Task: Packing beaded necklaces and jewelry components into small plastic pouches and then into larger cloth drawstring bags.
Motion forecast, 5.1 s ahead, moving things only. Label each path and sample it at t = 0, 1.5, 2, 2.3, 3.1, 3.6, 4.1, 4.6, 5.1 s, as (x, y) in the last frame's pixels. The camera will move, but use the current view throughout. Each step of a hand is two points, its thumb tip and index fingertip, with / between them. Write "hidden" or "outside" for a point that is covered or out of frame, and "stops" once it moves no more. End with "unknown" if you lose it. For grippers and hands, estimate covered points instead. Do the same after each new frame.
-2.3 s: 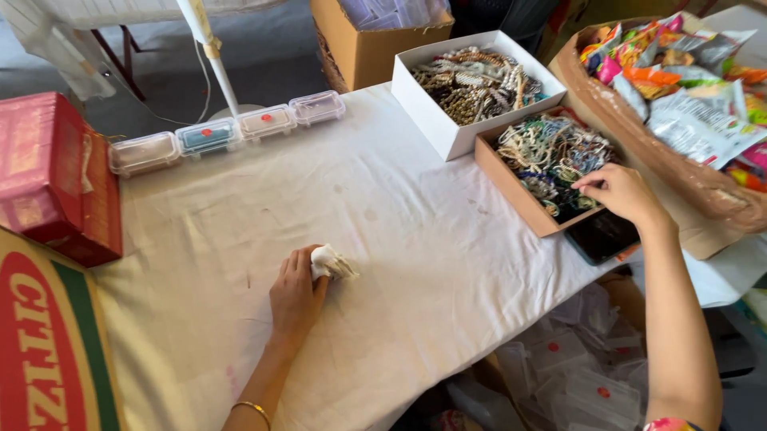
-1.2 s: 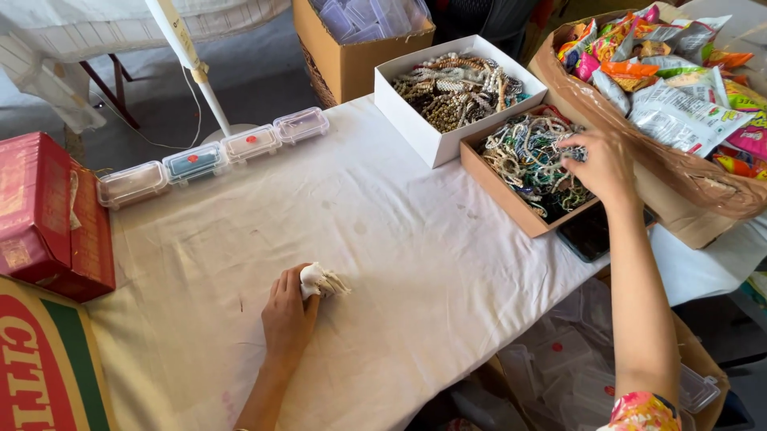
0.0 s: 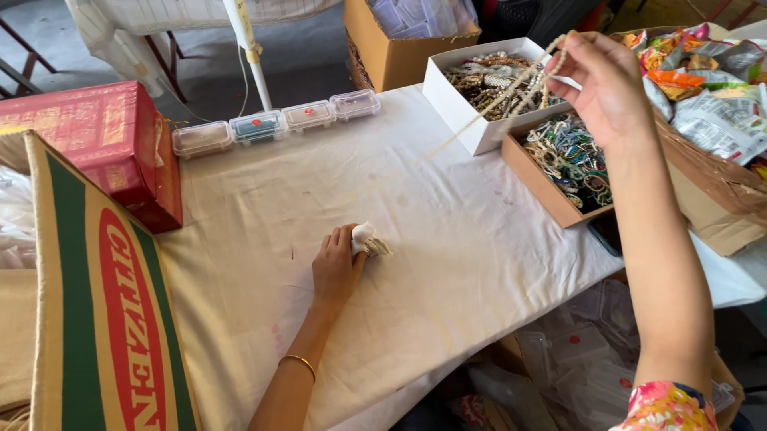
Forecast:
small white wiping cloth: (367, 241) (370, 239) (370, 236) (333, 226) (394, 194) (408, 195) (409, 215) (386, 238) (429, 206)
white beaded necklace: hidden hidden (579, 87) (398, 185) (353, 211) (356, 219) (360, 231) (361, 226) (377, 220)
beige pearl necklace: (518, 89) (549, 85) stops
left hand: (365, 251)/(358, 229) (366, 249)/(363, 226) (368, 248)/(361, 225) (335, 222)/(322, 213) (361, 238)/(344, 219) (349, 260)/(348, 258) (315, 236)/(320, 237) (334, 240)/(341, 239) (331, 237)/(328, 240)
right hand: (578, 39)/(572, 46) (605, 130)/(613, 127) (646, 10)/(645, 21) (419, 124)/(418, 124) (399, 189)/(381, 177) (410, 186)/(403, 186) (406, 202)/(405, 205) (380, 227)/(373, 227) (428, 190)/(421, 187)

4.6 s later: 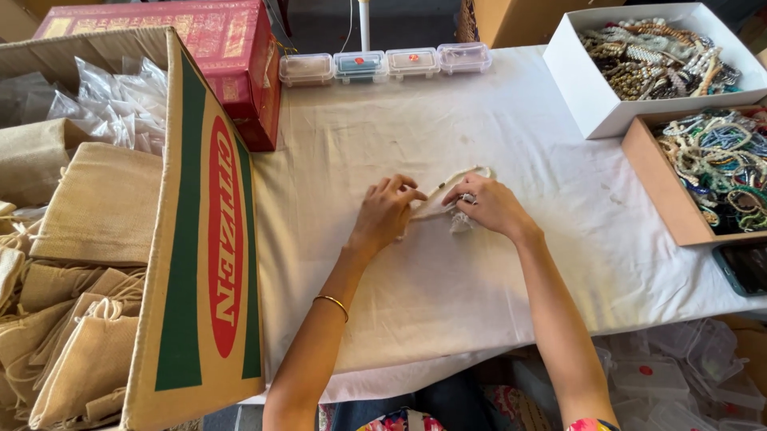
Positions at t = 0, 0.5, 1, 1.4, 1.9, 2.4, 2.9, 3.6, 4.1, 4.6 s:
small white wiping cloth: (461, 215) (513, 192) (473, 206) (507, 189) (513, 191) (501, 197) (432, 179) (517, 166) (520, 174) (519, 191)
white beaded necklace: (439, 198) (455, 195) (443, 193) (448, 192) (452, 187) (445, 192) (473, 180) (453, 185) (452, 183) (444, 190)
left hand: (408, 206)/(415, 206) (405, 202)/(402, 205) (414, 206)/(420, 200) (403, 196)/(406, 191) (400, 196)/(403, 196) (410, 207)/(407, 192) (406, 200)/(403, 195) (407, 199)/(402, 190) (398, 192)/(394, 188) (393, 186)/(388, 182)
right hand: (457, 203)/(449, 202) (517, 175)/(511, 170) (473, 194)/(461, 188) (507, 177)/(500, 175) (515, 175)/(508, 170) (488, 189)/(488, 175) (429, 187)/(438, 168) (517, 174)/(502, 153) (507, 181)/(506, 167) (503, 207)/(508, 191)

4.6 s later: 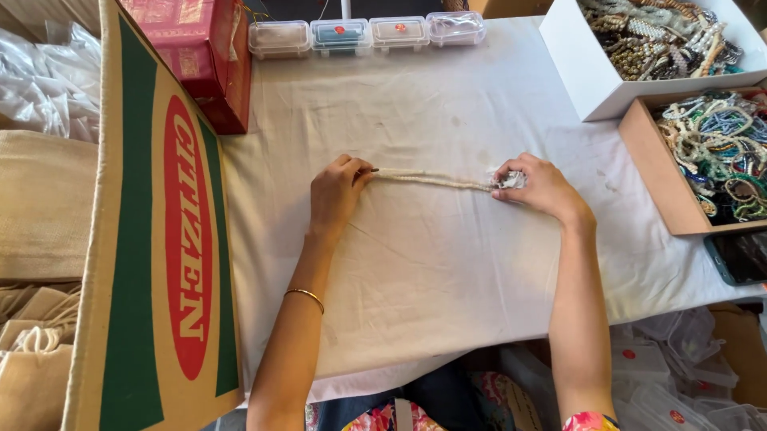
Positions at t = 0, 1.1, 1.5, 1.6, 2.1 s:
small white wiping cloth: (509, 180) (506, 129) (457, 167) (500, 157) (515, 165)
white beaded necklace: (429, 178) (443, 168) (424, 178) (442, 170) (445, 177)
left hand: (373, 174)/(368, 170) (396, 192)/(387, 177) (389, 189)/(385, 184) (390, 188)/(386, 184) (384, 186)/(381, 179)
right hand: (492, 197)/(498, 179) (488, 162)/(501, 140) (471, 170)/(460, 162) (505, 163)/(495, 151) (506, 173)/(505, 164)

